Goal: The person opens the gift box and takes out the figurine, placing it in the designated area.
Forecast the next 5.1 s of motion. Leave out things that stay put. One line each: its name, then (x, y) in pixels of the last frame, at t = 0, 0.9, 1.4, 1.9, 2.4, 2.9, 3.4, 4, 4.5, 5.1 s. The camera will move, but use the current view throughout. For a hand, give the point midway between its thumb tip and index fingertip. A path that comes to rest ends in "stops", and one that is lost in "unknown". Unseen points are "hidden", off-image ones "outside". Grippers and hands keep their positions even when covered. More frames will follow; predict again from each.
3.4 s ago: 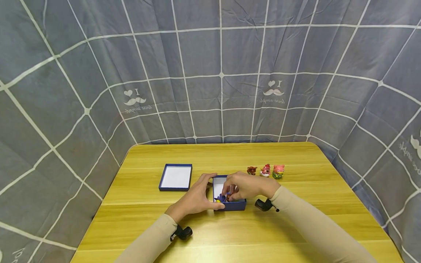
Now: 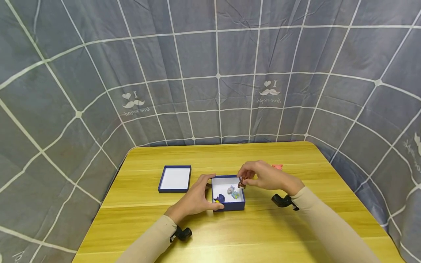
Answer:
small brown figurine: (241, 184) (251, 184) (252, 186) (252, 187) (252, 186) (252, 186) (252, 186) (252, 186) (252, 186) hidden
right hand: (239, 181) (248, 181) (249, 183) (249, 184) (249, 184) (249, 184) (250, 183) (247, 180) (238, 181) (223, 189)

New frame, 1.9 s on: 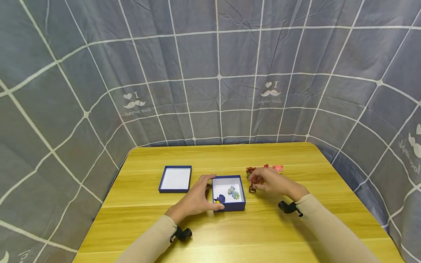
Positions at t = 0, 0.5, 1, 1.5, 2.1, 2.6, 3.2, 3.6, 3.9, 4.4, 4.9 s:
right hand: (250, 185) (250, 185) (250, 185) (250, 184) (248, 181) (239, 182) (223, 190) (217, 198) stops

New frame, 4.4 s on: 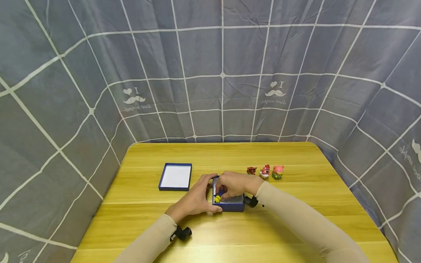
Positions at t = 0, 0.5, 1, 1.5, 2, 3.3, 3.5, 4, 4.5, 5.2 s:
blue and yellow figurine: (219, 197) (219, 197) (220, 196) (221, 193) (222, 193) (227, 188) (227, 188) (229, 186) (232, 185) (239, 185)
right hand: (217, 200) (218, 199) (218, 199) (218, 196) (220, 194) (222, 190) (224, 190) (224, 187) (227, 188) (233, 188)

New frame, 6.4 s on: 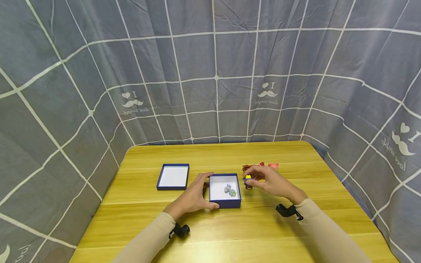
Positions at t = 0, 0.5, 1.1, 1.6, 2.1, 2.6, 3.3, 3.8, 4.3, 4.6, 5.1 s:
blue and yellow figurine: (248, 180) (253, 181) (257, 183) (259, 183) (260, 183) stops
right hand: (243, 180) (249, 181) (254, 182) (256, 181) (257, 182) (259, 184) (260, 185) (260, 184) (260, 182) stops

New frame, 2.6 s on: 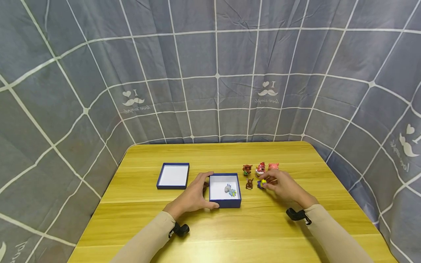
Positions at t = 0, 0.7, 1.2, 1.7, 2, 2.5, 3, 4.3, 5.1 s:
right hand: (260, 183) (260, 185) (260, 184) (260, 182) (260, 181) (258, 180) (255, 180) (228, 189) (223, 199)

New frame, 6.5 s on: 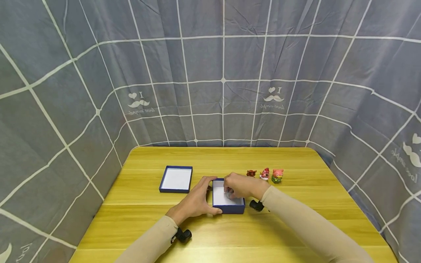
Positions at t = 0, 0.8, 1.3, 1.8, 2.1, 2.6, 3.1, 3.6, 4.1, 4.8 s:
pale blue-grey figurine: (230, 192) (230, 192) (230, 193) (228, 193) (228, 191) (227, 191) (227, 189) (228, 189) (231, 188) (236, 187)
right hand: (225, 197) (226, 198) (226, 198) (223, 195) (221, 193) (221, 192) (222, 189) (224, 191) (227, 190) (231, 188)

